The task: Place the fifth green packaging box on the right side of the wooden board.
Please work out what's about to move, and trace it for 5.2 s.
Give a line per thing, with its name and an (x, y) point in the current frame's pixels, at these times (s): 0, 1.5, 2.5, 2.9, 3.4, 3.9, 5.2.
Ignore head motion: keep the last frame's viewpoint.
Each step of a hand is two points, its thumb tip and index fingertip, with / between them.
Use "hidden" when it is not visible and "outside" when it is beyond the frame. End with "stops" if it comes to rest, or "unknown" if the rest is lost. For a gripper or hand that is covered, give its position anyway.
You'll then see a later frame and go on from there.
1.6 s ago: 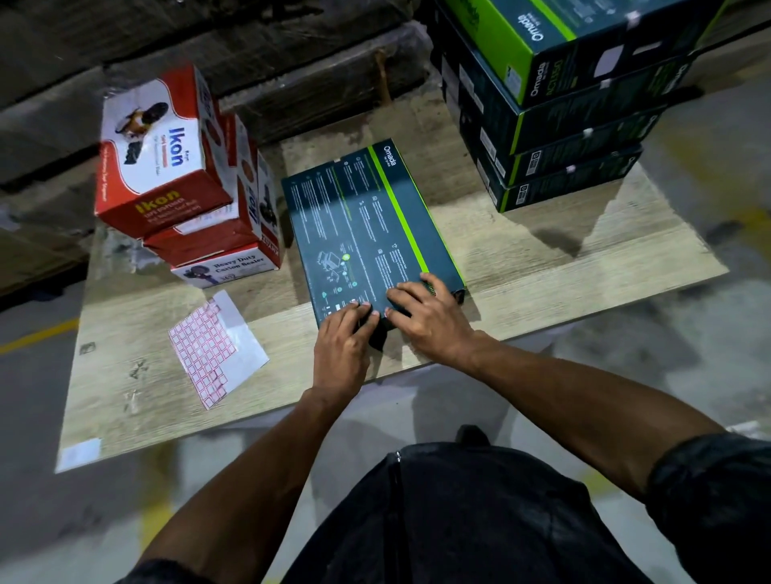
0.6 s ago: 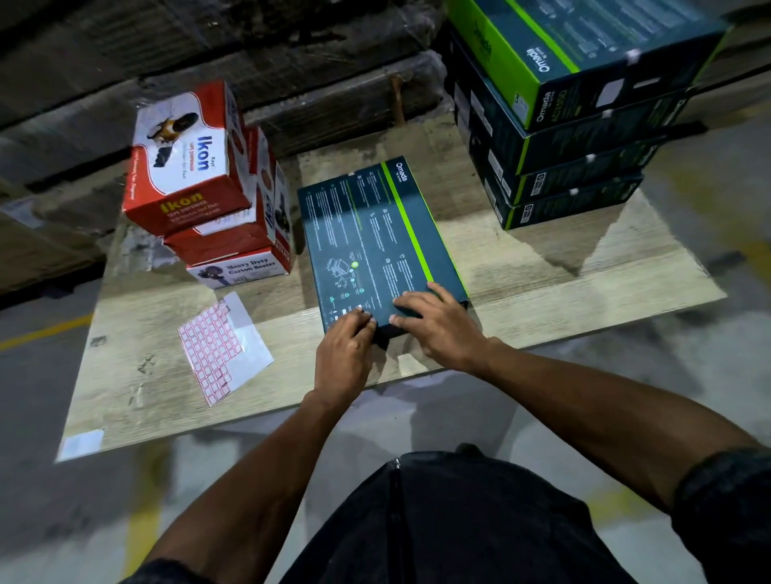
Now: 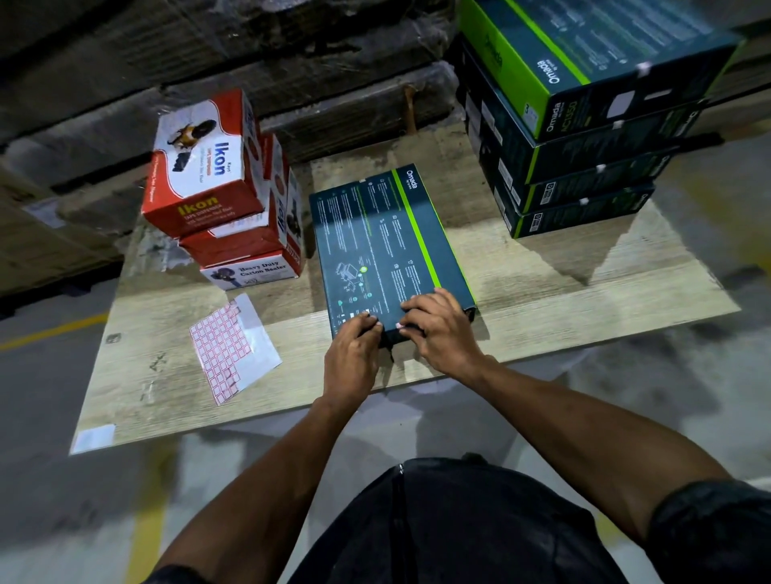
dark green Omada box: (390, 254) (390, 254) (390, 254) (390, 254) (387, 257) (385, 253) (426, 208)
left hand: (376, 339)/(379, 328) (369, 341)/(361, 327) (370, 340)/(364, 327) (370, 332)/(365, 327) (359, 268)/(328, 253) (361, 262)/(329, 245) (380, 228)/(328, 168)
right hand: (401, 327)/(405, 325) (395, 330)/(405, 327) (402, 330)/(404, 327) (415, 336)/(410, 317) (420, 254)/(435, 216) (407, 247)/(425, 210) (477, 212)/(514, 122)

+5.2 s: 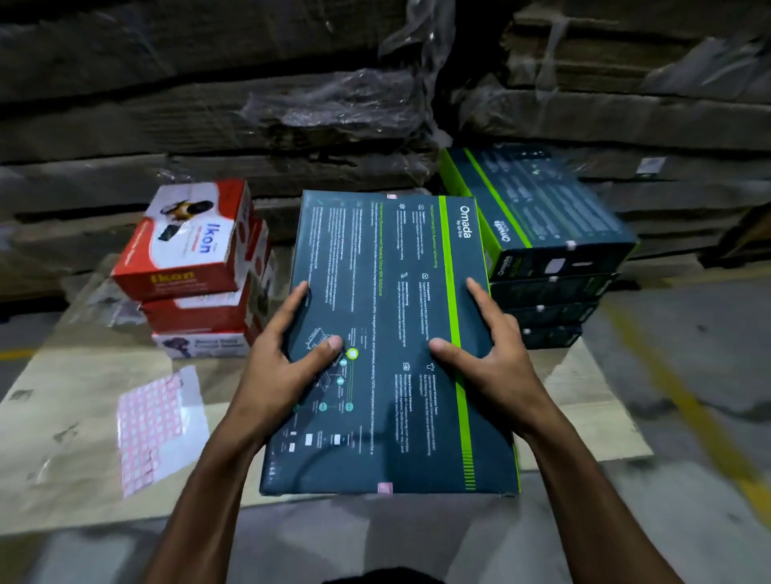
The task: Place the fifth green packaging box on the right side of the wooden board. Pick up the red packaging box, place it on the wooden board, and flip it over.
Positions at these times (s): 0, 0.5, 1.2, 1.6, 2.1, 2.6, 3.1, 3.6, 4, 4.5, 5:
dark green Omada box: (389, 334) (473, 239) (551, 174) (537, 178) (525, 184) (523, 187) (537, 176) (525, 179) stops
left hand: (346, 342)/(310, 281) (425, 232)/(399, 171) (532, 148)/(492, 118) (525, 149)/(487, 129) (515, 159)/(480, 141) (513, 161)/(479, 143) (518, 178)/(491, 168) (389, 318)/(367, 302) (259, 357)/(224, 338) (126, 250)/(97, 238) (151, 270)/(132, 236)
right hand: (433, 342)/(470, 276) (514, 242)/(561, 180) (603, 149)/(610, 118) (589, 150)/(588, 132) (575, 161)/(574, 142) (574, 162)/(574, 145) (567, 166)/(565, 160) (452, 284)/(437, 267) (342, 336)/(337, 317) (178, 249)/(214, 221) (162, 275)/(218, 226)

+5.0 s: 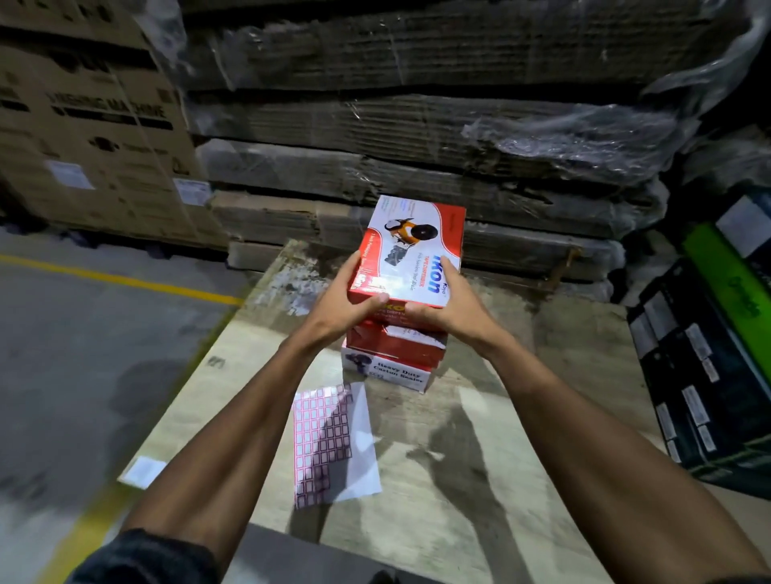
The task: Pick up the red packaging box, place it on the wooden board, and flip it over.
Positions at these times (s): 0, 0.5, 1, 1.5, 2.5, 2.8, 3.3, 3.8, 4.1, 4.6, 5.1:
red and white Ikon box: (410, 256) (489, 269) (581, 364) (610, 475) (516, 425) (511, 424) (513, 410) (521, 387) (545, 368) (568, 396) (520, 409)
left hand: (390, 298)/(366, 252) (467, 306)/(441, 252) (566, 331)/(547, 312) (607, 416)/(583, 376) (508, 422)/(512, 404) (475, 448)/(473, 417) (490, 432)/(468, 384) (508, 378)/(500, 363) (554, 353)/(538, 339) (559, 419)/(537, 397) (501, 435)/(487, 407)
right hand: (400, 307)/(442, 257) (498, 364)/(554, 280) (642, 433)/(717, 352) (683, 494)/(760, 402) (600, 403)/(600, 431) (589, 397)/(569, 409) (589, 415)/(634, 378) (585, 450)/(613, 409) (587, 425)/(623, 356) (597, 426)/(598, 428) (603, 464)/(588, 461)

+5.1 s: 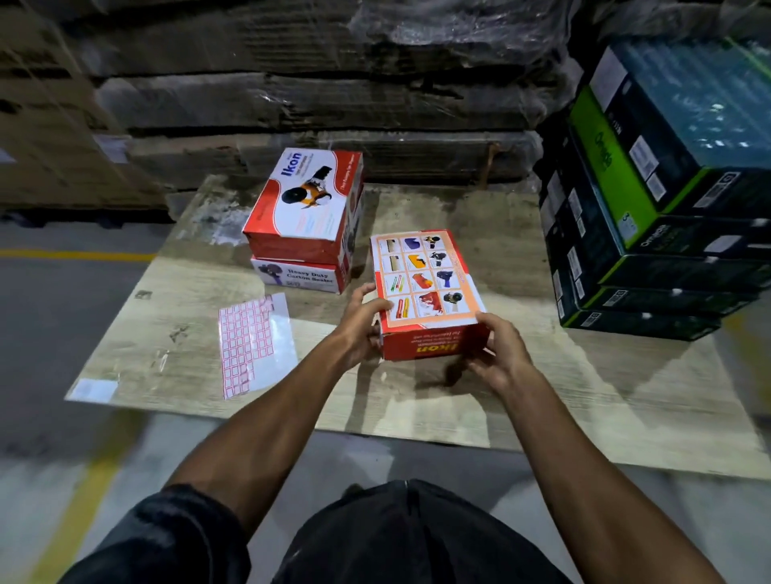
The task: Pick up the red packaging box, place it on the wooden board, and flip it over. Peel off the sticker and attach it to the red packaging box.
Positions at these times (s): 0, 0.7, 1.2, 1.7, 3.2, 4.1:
small pink and white sticker: hidden hidden hidden hidden (243, 359) (431, 335)
left hand: (391, 308)/(382, 290) (381, 311)/(368, 292) (260, 366)/(259, 346) (221, 383)/(224, 361) (220, 381)/(223, 363) (367, 350)/(367, 319)
right hand: (473, 316)/(469, 320) (458, 336)/(476, 315) (333, 351)/(338, 332) (253, 367)/(253, 357) (246, 352)/(244, 354) (434, 345)/(433, 334)

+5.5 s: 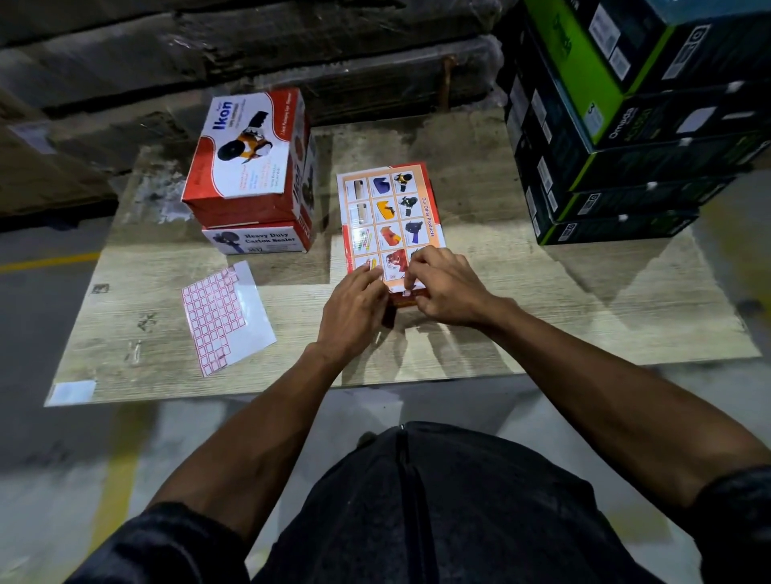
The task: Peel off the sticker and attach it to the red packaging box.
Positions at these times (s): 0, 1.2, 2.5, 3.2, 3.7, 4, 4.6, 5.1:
left hand: (382, 299)/(382, 291) (396, 298)/(383, 286) (388, 301)/(386, 284) (377, 319)/(383, 286) (375, 313)/(383, 285) (377, 315)/(383, 287) (377, 313)/(384, 287) (378, 308)/(384, 279)
right hand: (420, 297)/(410, 283) (406, 285)/(408, 281) (410, 280)/(405, 268) (432, 327)/(420, 295) (424, 319)/(413, 288) (425, 316)/(412, 286) (426, 315)/(410, 290) (402, 284)/(429, 268)

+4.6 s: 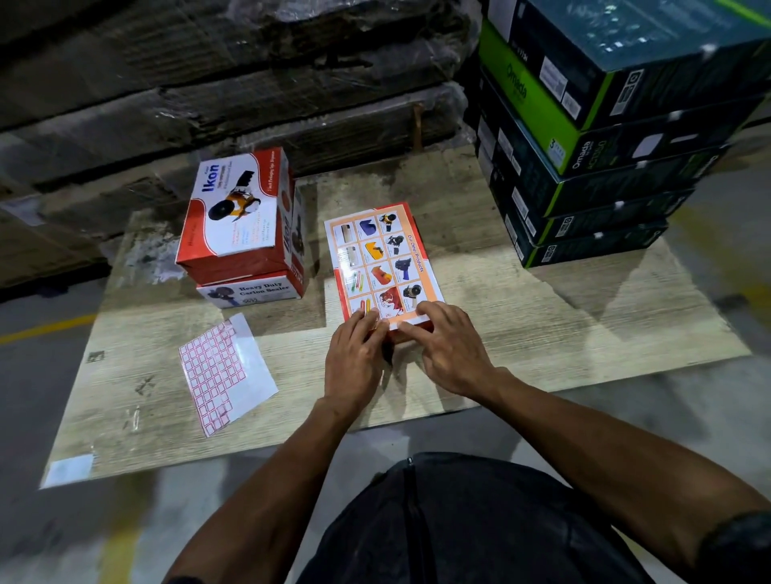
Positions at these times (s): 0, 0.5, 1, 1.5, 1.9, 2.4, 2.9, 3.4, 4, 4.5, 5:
right hand: (425, 349)/(407, 325) (398, 321)/(422, 301) (400, 318)/(434, 289) (396, 317)/(439, 287) (398, 317)/(437, 285) (404, 317)/(437, 287) (402, 318)/(439, 287) (408, 334)/(413, 294) (405, 335)/(406, 321) stops

